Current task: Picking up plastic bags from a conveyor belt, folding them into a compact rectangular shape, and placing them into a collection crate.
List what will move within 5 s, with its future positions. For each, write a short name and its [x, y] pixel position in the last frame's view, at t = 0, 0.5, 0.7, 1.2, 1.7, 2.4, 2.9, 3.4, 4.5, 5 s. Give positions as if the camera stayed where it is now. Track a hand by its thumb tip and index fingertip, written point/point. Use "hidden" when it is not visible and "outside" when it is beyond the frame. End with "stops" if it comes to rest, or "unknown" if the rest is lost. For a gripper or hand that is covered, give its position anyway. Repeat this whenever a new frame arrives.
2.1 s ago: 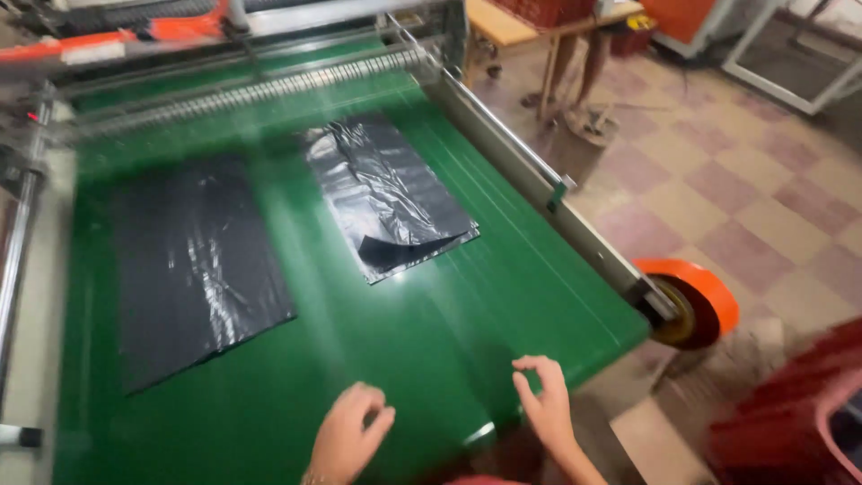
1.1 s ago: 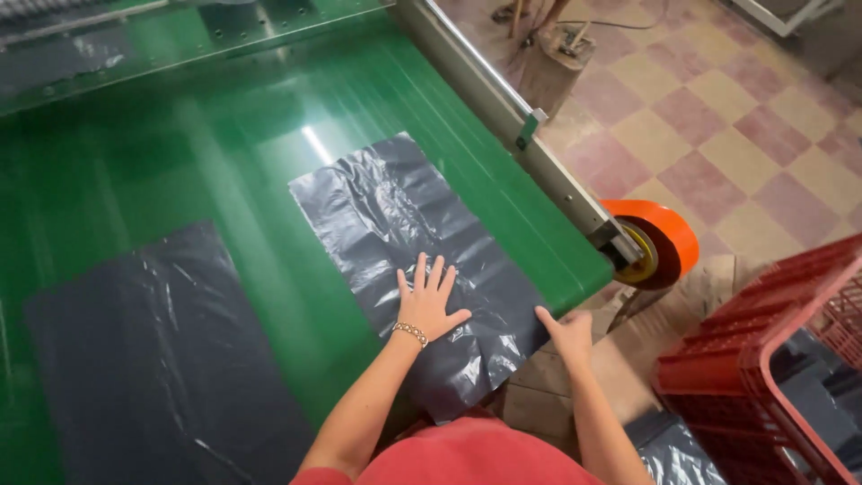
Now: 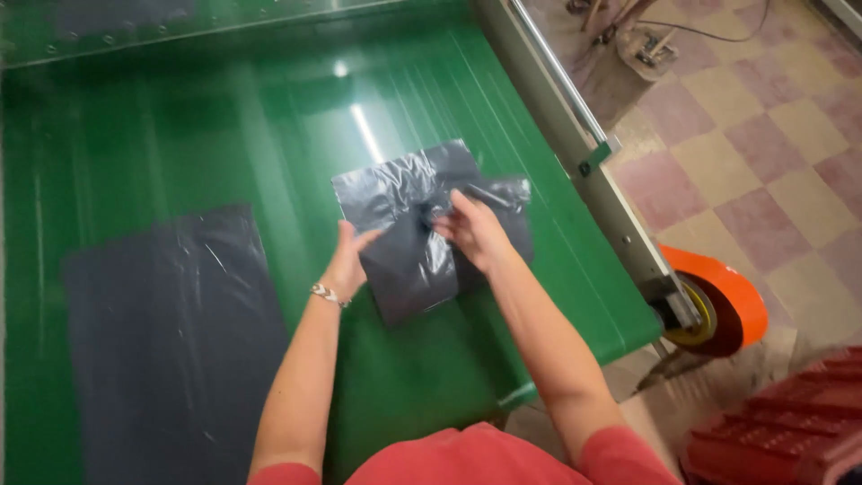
black plastic bag: [428, 232] [426, 225] [423, 224] [421, 219] [445, 229] [451, 247] [444, 254] [456, 284] stops
black plastic bag: [175, 350] [175, 350] [175, 350] [175, 350] [175, 350] [175, 350] [175, 350] [175, 350] [191, 368] [187, 347]
left hand: [354, 225]/[391, 232] [380, 211]/[372, 210] [377, 207]/[371, 207] [392, 209]/[376, 193] [377, 216]/[409, 213] [406, 255]/[383, 229] [420, 308]/[397, 264] [444, 294]/[441, 309] outside outside
right hand: [451, 196]/[444, 200] [456, 164]/[476, 152] [451, 169]/[480, 154] [455, 177]/[475, 162] [478, 179]/[481, 170] [510, 228]/[492, 217] [481, 237]/[490, 203] [451, 340]/[441, 329] outside [274, 437]/[274, 433]

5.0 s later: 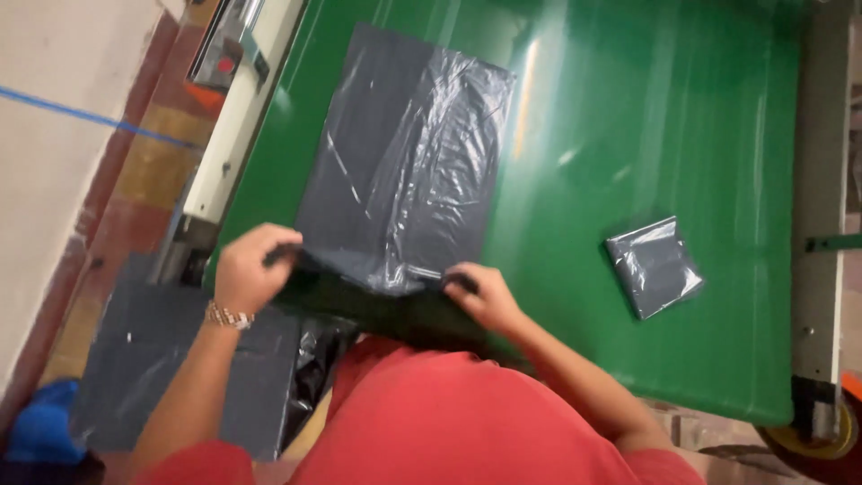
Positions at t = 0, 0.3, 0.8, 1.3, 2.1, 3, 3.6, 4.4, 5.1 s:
black plastic bag: [401, 168] [413, 140] [422, 135] [424, 120] [417, 134] [397, 176] [384, 181] [436, 218] [443, 192]
left hand: [292, 255]/[304, 241] [347, 61]/[342, 62] [354, 41]/[352, 44] [338, 143]/[313, 152] [456, 173]/[451, 130] [336, 111]/[336, 107] [375, 173]/[357, 121] [418, 249]/[407, 250] [432, 180]/[420, 168]
right hand: [447, 285]/[447, 281] [505, 116]/[497, 124] [499, 94]/[517, 61] [500, 148]/[519, 146] [484, 103]/[506, 64] [456, 218]/[442, 204] [407, 205]/[427, 158] [418, 273]/[407, 253] [461, 217]/[459, 213]

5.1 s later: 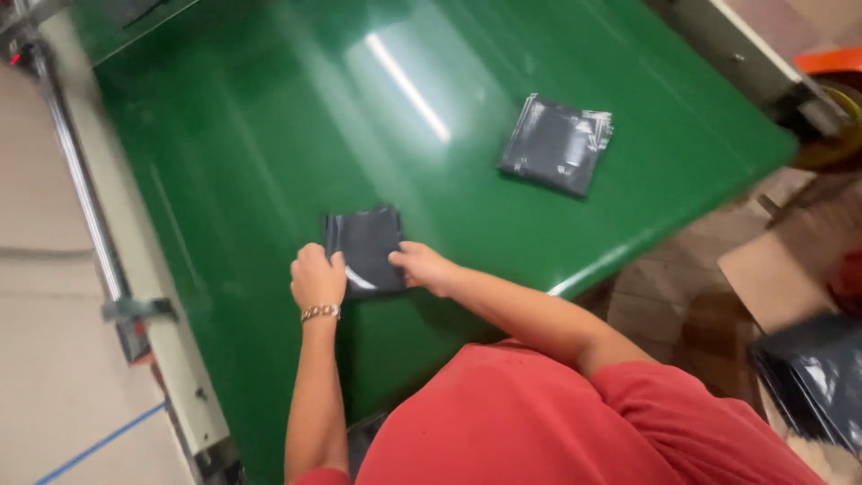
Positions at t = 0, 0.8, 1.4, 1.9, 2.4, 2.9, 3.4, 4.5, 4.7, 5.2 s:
black plastic bag: [555, 144] hidden hidden [696, 189] outside hidden hidden hidden hidden hidden
black plastic bag: [365, 251] [546, 155] [549, 152] [642, 184] [845, 409] [818, 384] [834, 380] outside stops
left hand: [342, 255]/[326, 256] [530, 133]/[520, 132] [544, 133]/[514, 120] [670, 185]/[670, 151] [740, 276]/[756, 255] [708, 299]/[715, 287] [697, 299]/[700, 289] [500, 312]/[499, 297] [467, 331]/[464, 315] [511, 277]/[501, 264]
right hand: [390, 256]/[390, 253] [585, 151]/[596, 137] [614, 140]/[638, 108] [728, 183]/[720, 143] outside outside [841, 342]/outside [562, 226]/[566, 209] [543, 216]/[546, 200] [614, 156]/[626, 144]

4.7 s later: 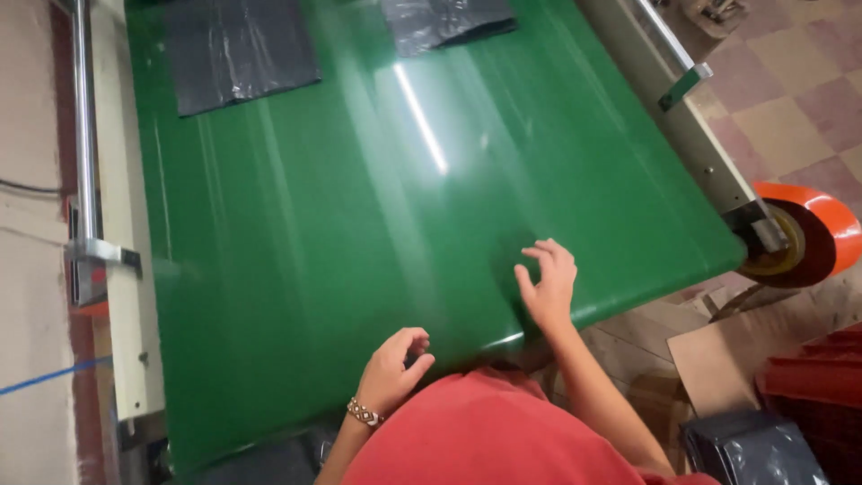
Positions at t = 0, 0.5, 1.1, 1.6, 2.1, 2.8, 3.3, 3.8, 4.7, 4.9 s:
black plastic bag: [447, 22] [447, 22] [556, 170] [610, 155] [533, 186] [519, 177] [536, 196] [543, 214] [538, 251] [539, 235]
left hand: [429, 358]/[429, 342] [481, 315]/[475, 301] [588, 342]/[588, 285] [525, 307]/[521, 304] [448, 171]/[435, 168] [505, 189]/[496, 174] [414, 198]/[455, 203] [533, 234]/[520, 199] [522, 251]/[524, 269] [507, 225]/[493, 241]
right hand: [520, 267]/[527, 253] [592, 230]/[605, 222] [616, 255]/[642, 260] [675, 245]/[660, 224] [571, 167]/[580, 157] [523, 151]/[528, 132] [583, 226]/[582, 221] [515, 230]/[516, 192] [542, 293]/[537, 292] [559, 256]/[553, 257]

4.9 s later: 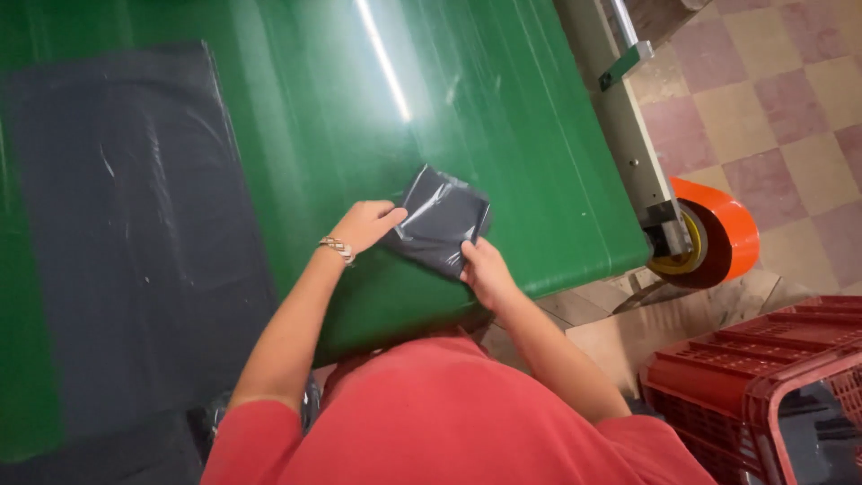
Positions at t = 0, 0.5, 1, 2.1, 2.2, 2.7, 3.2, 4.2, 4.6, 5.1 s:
black plastic bag: [135, 236] [135, 236] [153, 236] [155, 254] [154, 253] [143, 215] [141, 239] [231, 228] [206, 211] [197, 211]
left hand: [404, 206]/[391, 221] [355, 330]/[328, 281] [239, 355]/[233, 347] [257, 370]/[232, 350] [240, 360]/[228, 350] [141, 394]/[116, 390] [78, 429]/[95, 417] [78, 214]/[64, 199] [96, 266]/[92, 276] [97, 295]/[92, 304]
right hand: [462, 242]/[457, 241] [406, 296]/[407, 270] [258, 364]/[221, 323] [248, 368]/[258, 358] [233, 376]/[222, 337] [225, 349]/[229, 331] [226, 340]/[226, 337] [249, 158]/[252, 154] [286, 196]/[297, 183] [288, 214]/[286, 187]

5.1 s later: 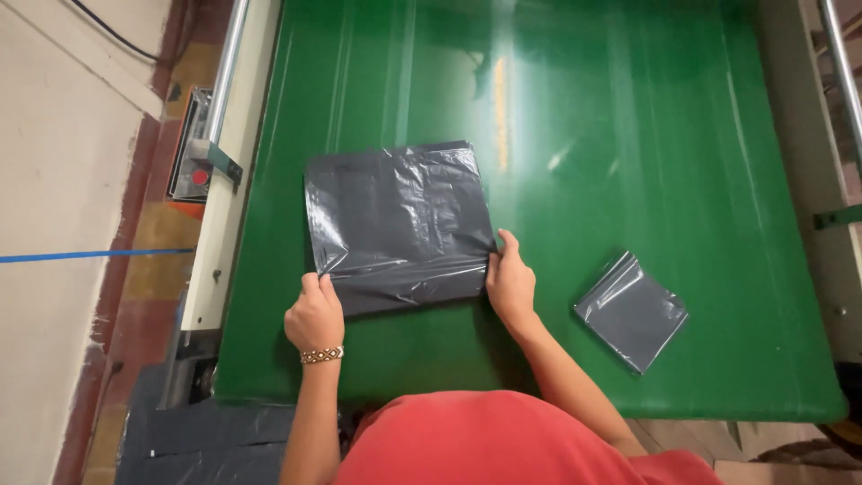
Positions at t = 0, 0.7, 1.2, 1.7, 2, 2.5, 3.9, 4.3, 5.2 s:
black plastic bag: [630, 311] [630, 311] [630, 311] [630, 311] [630, 311] [630, 311] hidden hidden [763, 475]
black plastic bag: [399, 226] [404, 223] [399, 232] [393, 259] [399, 263] [427, 282] [624, 311] [623, 308] [781, 474]
left hand: [324, 279]/[317, 285] [377, 269]/[347, 241] [414, 249]/[407, 235] [283, 230]/[332, 232] [338, 294]/[310, 272] [404, 345]/[399, 340] [604, 280]/[587, 277] [611, 285]/[590, 273] [779, 466]/[795, 453]
right hand: [493, 259]/[501, 234] [480, 199]/[491, 173] [428, 171]/[432, 155] [466, 270]/[458, 265] [473, 287]/[463, 277] [412, 349]/[400, 335] [648, 339]/[700, 324] [642, 330]/[689, 314] outside/[817, 453]

